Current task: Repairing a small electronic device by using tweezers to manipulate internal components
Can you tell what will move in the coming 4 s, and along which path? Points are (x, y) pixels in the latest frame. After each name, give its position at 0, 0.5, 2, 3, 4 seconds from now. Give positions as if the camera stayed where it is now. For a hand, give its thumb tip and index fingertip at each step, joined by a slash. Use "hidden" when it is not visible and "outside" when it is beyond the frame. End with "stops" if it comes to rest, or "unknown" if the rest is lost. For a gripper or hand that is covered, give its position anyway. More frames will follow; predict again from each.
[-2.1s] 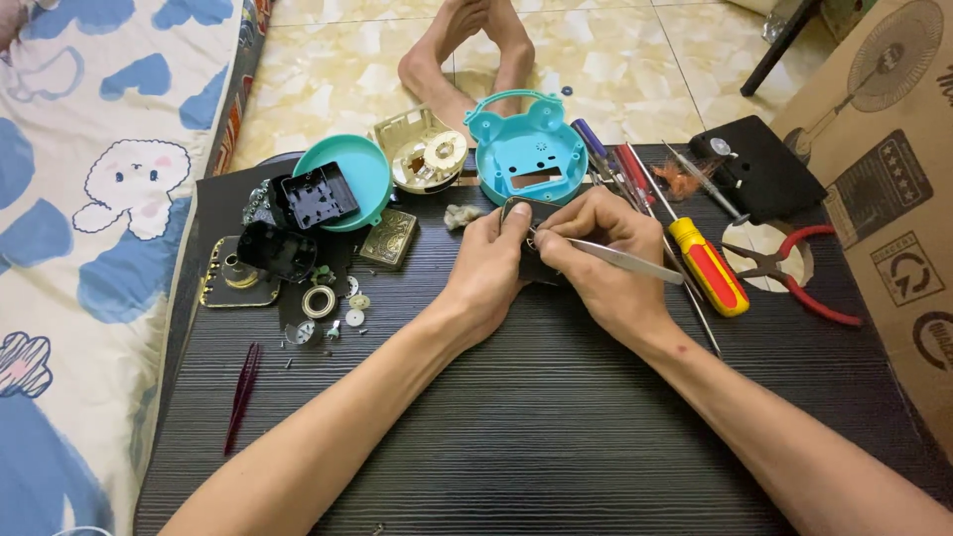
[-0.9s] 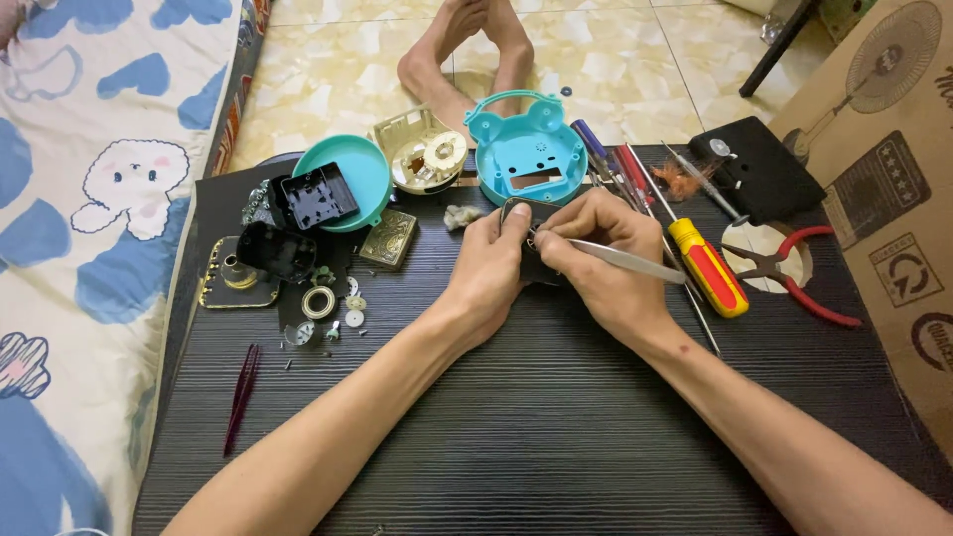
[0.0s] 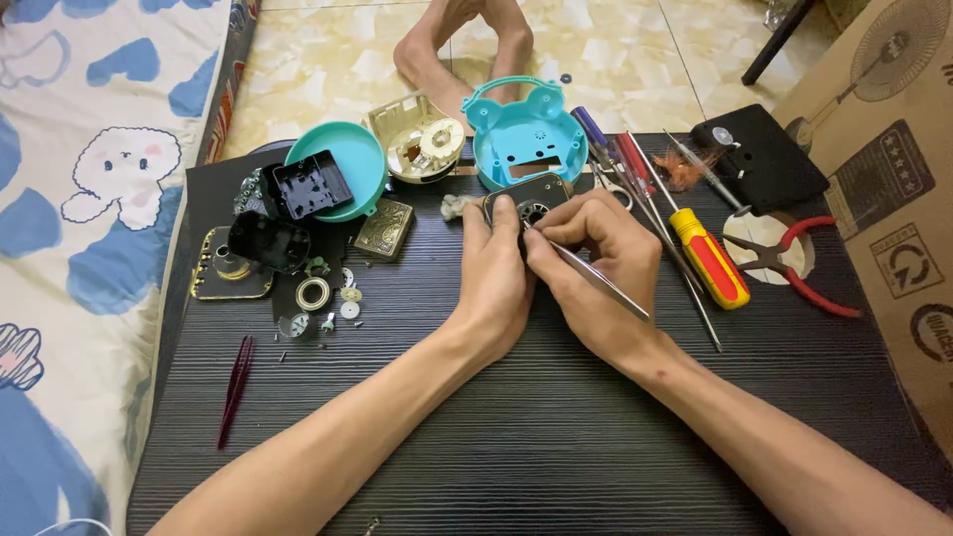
left hand: (499, 198)/(507, 207) (512, 201)/(520, 207) (512, 203)/(518, 202) (516, 201)/(514, 198) (523, 203)/(515, 198)

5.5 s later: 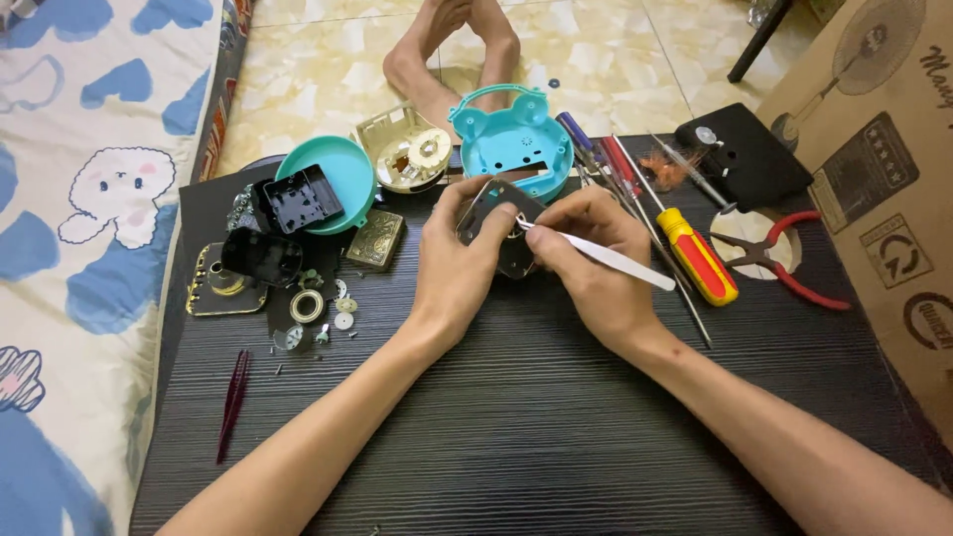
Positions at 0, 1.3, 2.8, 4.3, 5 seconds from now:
silver metal tweezers: (599, 253) (607, 221) (605, 223) (597, 222) (593, 225)
black square device plate with motor coil: (508, 226) (512, 215) (503, 209) (496, 212) (493, 212)
left hand: (516, 214)/(498, 179) (548, 231)/(530, 181) (525, 218)/(491, 168) (512, 221)/(476, 168) (514, 220)/(470, 175)
right hand: (529, 232)/(541, 224) (542, 207)/(558, 202) (530, 212)/(559, 219) (523, 217)/(546, 225) (518, 214)/(537, 224)

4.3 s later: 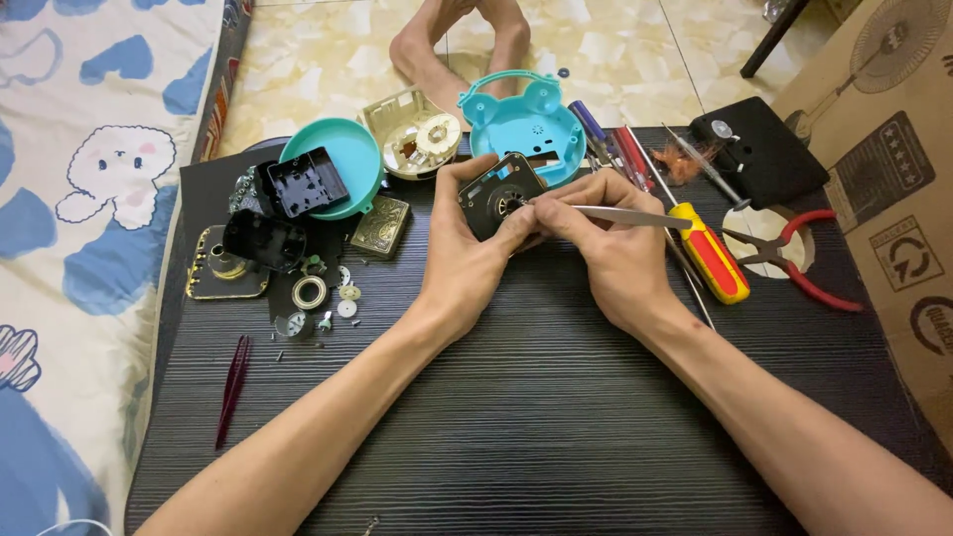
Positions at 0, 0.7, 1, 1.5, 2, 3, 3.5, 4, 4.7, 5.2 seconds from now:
silver metal tweezers: (610, 214) (606, 218) (609, 218) (608, 217) (607, 217) (613, 216) (606, 238) (593, 245) stops
black square device plate with motor coil: (506, 201) (503, 201) (504, 200) (503, 200) (503, 201) (507, 198) (506, 204) (505, 213) (505, 217) (507, 220)
left hand: (523, 211)/(488, 156) (525, 211)/(481, 163) (524, 211)/(480, 161) (525, 208)/(478, 165) (528, 208)/(477, 167) (533, 208)/(485, 161) (508, 159)/(501, 153) (502, 177)/(501, 170) (513, 179)/(509, 172) (515, 182)/(511, 173)
right hand: (534, 207)/(558, 216) (530, 204)/(549, 215) (531, 205)/(552, 216) (529, 204)/(551, 214) (528, 203)/(550, 214) (533, 203)/(555, 213) (526, 229)/(556, 232) (520, 232)/(543, 239) (520, 236)/(538, 239) (517, 244)/(537, 247)

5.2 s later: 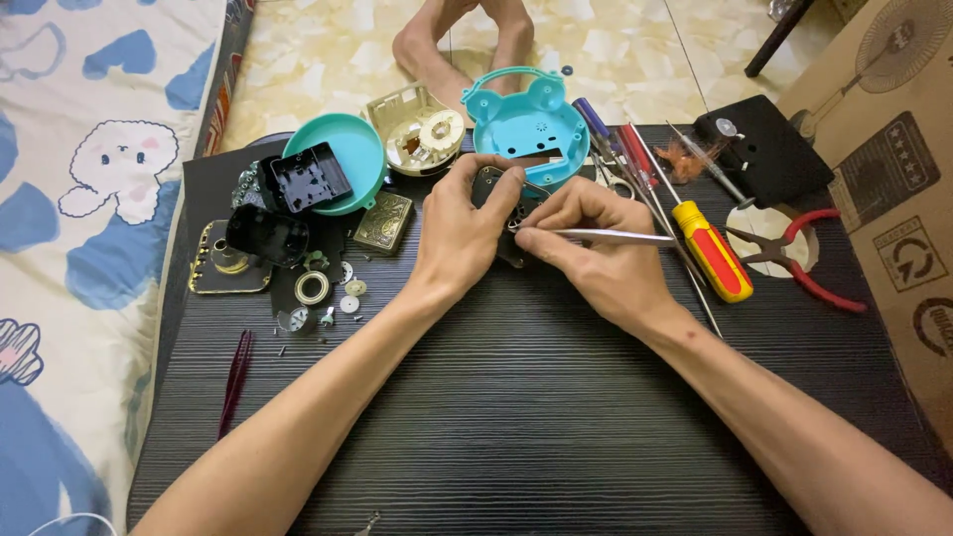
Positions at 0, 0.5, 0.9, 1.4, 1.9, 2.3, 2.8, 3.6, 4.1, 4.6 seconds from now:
right hand: (519, 240)/(539, 243) (525, 219)/(542, 227) (527, 230)/(550, 232) (521, 228)/(539, 228) (521, 231)/(542, 234) (520, 234)/(541, 239) stops

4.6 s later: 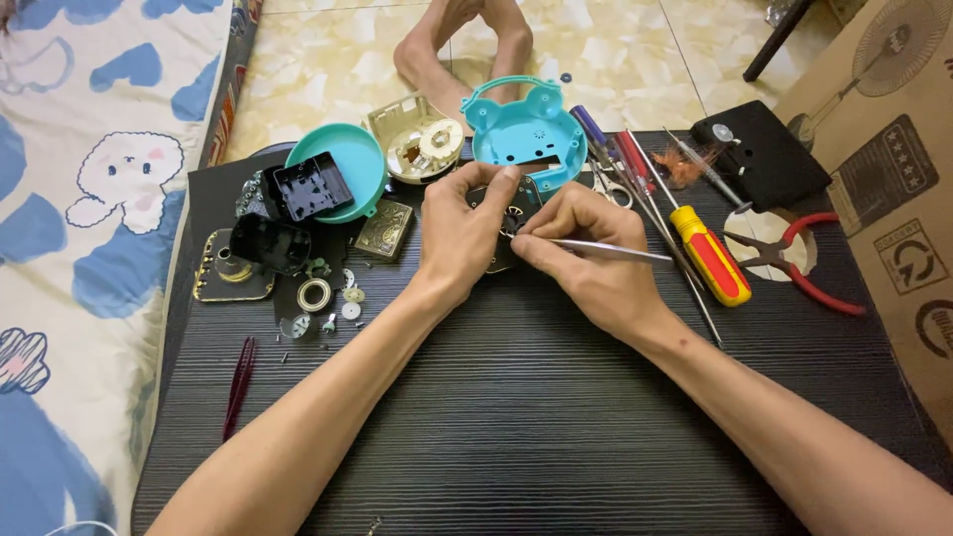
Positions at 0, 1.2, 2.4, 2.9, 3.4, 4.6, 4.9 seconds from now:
silver metal tweezers: (590, 247) (589, 243) (610, 252) (609, 257) (603, 260) (599, 264) (607, 257)
left hand: (511, 175)/(519, 179) (509, 176)/(516, 179) (516, 172)/(512, 163) (513, 179)/(474, 188) (518, 177)/(502, 177) (506, 190)/(494, 191) (507, 188)/(493, 191)
right hand: (517, 244)/(537, 251) (517, 243)/(540, 250) (537, 229)/(561, 241) (538, 220)/(560, 237) (535, 221)/(557, 238) (531, 222)/(552, 241) (538, 217)/(557, 236)

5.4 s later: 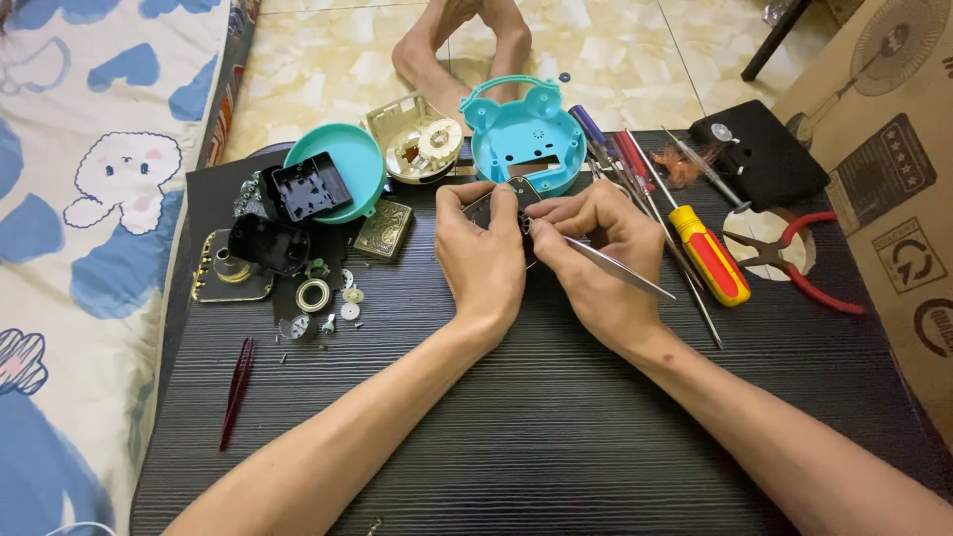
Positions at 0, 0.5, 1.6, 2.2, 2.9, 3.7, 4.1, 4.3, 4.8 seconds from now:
silver metal tweezers: (603, 261) (605, 260) (603, 253) (589, 244) (594, 245) (591, 255) (588, 262) (584, 270) (596, 243)
left hand: (507, 193)/(495, 194) (507, 193)/(495, 195) (524, 185)/(493, 161) (521, 177)/(497, 157) (515, 175)/(502, 162) (498, 177)/(496, 162) stops
right hand: (534, 222)/(553, 242) (534, 221)/(553, 241) (524, 229)/(550, 215) (519, 244)/(533, 220) (522, 239)/(548, 241) (531, 241)/(552, 250) (524, 242)/(544, 252) (519, 242)/(538, 252) (518, 232)/(533, 229)

